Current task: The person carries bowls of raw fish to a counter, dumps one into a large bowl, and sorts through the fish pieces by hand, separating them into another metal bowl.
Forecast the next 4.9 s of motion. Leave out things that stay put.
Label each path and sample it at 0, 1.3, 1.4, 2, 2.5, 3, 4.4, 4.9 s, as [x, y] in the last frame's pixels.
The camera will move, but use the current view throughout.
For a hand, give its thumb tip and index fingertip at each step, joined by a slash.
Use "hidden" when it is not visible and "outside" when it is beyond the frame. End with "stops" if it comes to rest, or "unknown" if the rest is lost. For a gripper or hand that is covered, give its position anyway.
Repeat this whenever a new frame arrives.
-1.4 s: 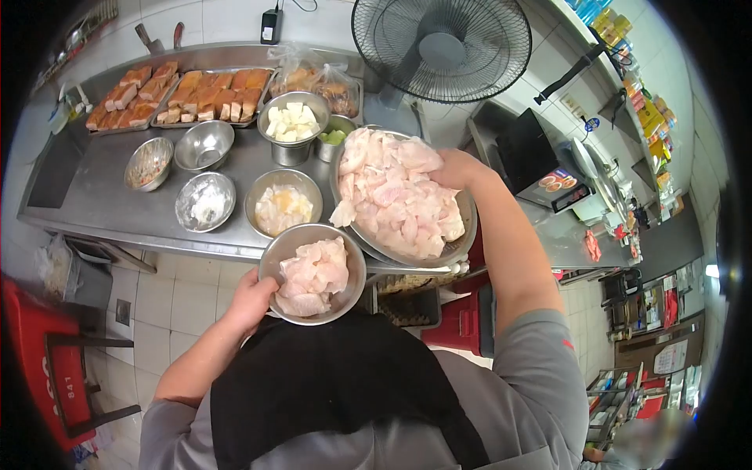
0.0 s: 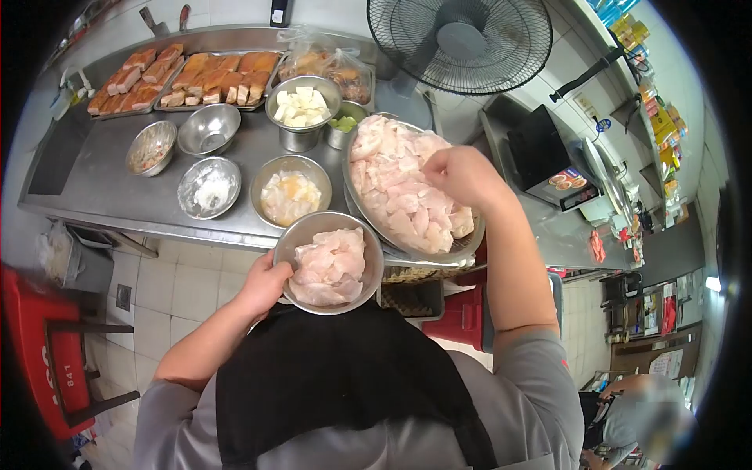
raw fish slice: hidden hidden hidden hidden hidden hidden [412, 191] [330, 260]
right hand: [427, 183]/[425, 178] [412, 174]/[412, 170] [395, 189]/[396, 180] [404, 189]/[403, 190] [404, 214]/[383, 189] [400, 201]/[391, 191] [410, 167]/[395, 164] [373, 241]/[368, 235]

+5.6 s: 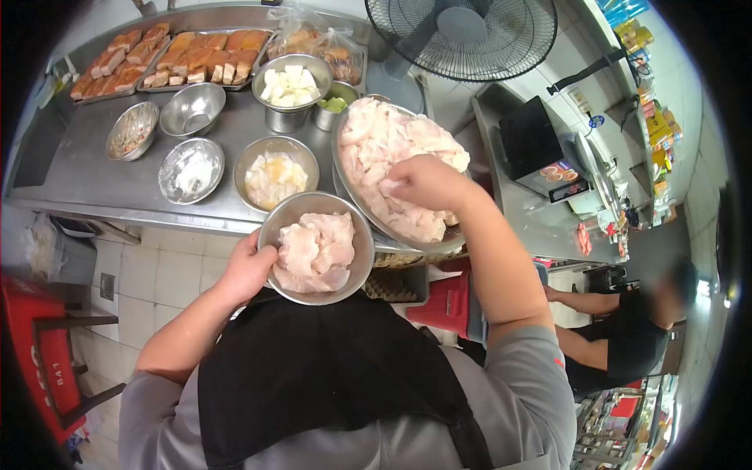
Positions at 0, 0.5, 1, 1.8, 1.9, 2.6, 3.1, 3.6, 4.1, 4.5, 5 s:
raw fish slice: hidden hidden hidden hidden hidden hidden [422, 175] [287, 222] stops
large raw fish fillet: hidden hidden hidden hidden hidden hidden hidden [443, 199] [455, 183] [464, 180] [398, 152]
right hand: [396, 195]/[392, 185] [407, 176]/[404, 167] [395, 187]/[382, 179] [397, 185]/[388, 179] [397, 180]/[389, 176] [448, 194]/[446, 179] [427, 192]/[417, 175] [443, 213]/[440, 171] [449, 197]/[456, 169] [460, 186]/[466, 157] [417, 172]/[409, 133]

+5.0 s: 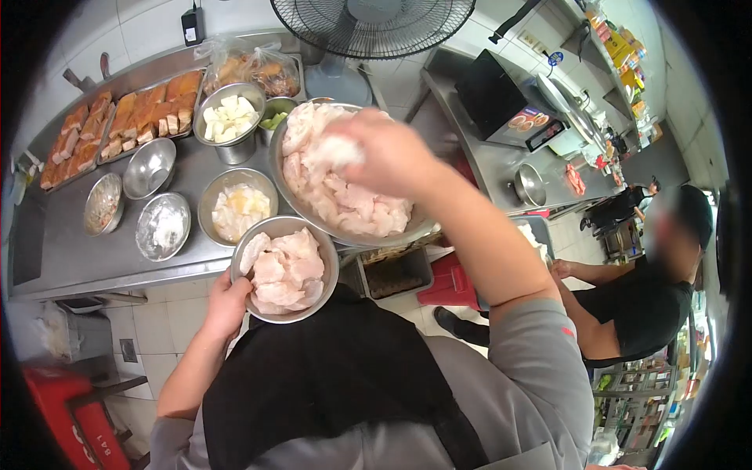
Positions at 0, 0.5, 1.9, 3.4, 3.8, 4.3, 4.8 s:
right hand: [356, 168]/[336, 132] [379, 203]/[371, 180] [401, 209]/[400, 204] [401, 220]/[407, 212] [410, 202]/[405, 209] [416, 191]/[414, 187] [426, 180]/[419, 173]

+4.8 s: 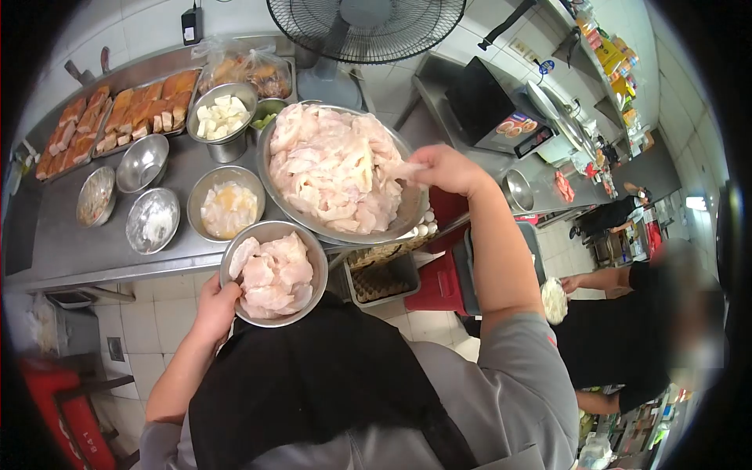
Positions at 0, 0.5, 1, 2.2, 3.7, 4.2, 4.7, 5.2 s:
right hand: [411, 180]/[404, 173] [392, 182]/[388, 164] [415, 157]/[407, 152] [375, 169]/[367, 152] [397, 219]/[402, 202] [392, 217]/[388, 197] [404, 189]/[394, 184] [393, 215]/[397, 202]

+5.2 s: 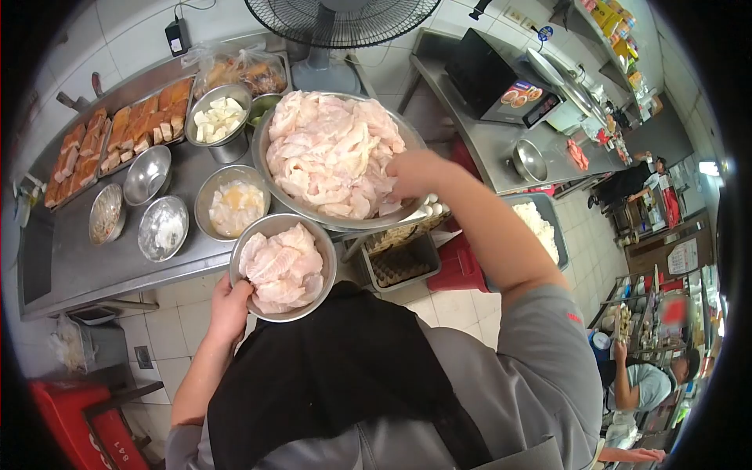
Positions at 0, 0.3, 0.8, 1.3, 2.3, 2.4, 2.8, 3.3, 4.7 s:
right hand: [400, 196]/[402, 182] [400, 193]/[401, 184] [410, 171]/[411, 167] [383, 181]/[381, 173] [395, 192]/[398, 185] [396, 192]/[398, 184] [405, 185]/[407, 179] [409, 157]/[402, 153] [344, 169]/[314, 134]

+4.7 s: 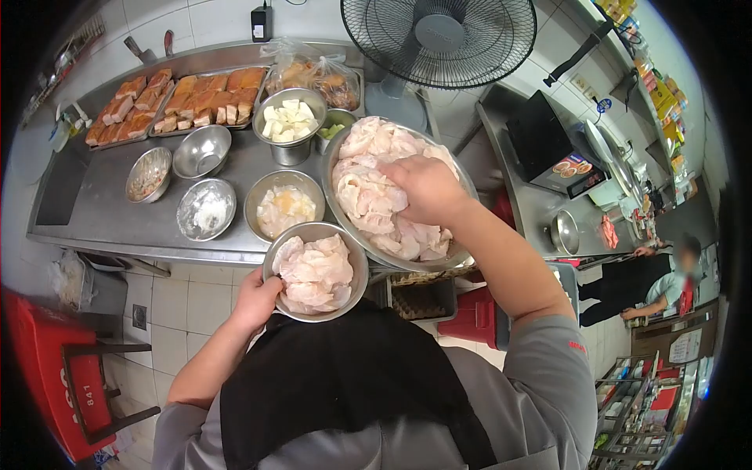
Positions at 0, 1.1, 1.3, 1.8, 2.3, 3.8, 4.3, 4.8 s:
small metal bowl of fish slices: [315, 271] [313, 268] [313, 268] [317, 272] [314, 274] [317, 274] [319, 275] [330, 288]
broad raw fish fillet: hidden hidden [413, 214] [437, 210] [430, 207] stops
left hand: [279, 284]/[287, 272] [277, 278]/[286, 265] [277, 278]/[286, 264] [281, 280]/[290, 267] [279, 281]/[285, 270] [280, 279]/[291, 264] [281, 276]/[292, 263] [295, 285]/[307, 275]
right hand: [403, 208]/[385, 167] [405, 231]/[406, 203] [417, 225]/[411, 196] [456, 201]/[445, 184] [446, 227]/[442, 224] [443, 180]/[454, 169] [432, 198]/[435, 186] [439, 196]/[443, 189]

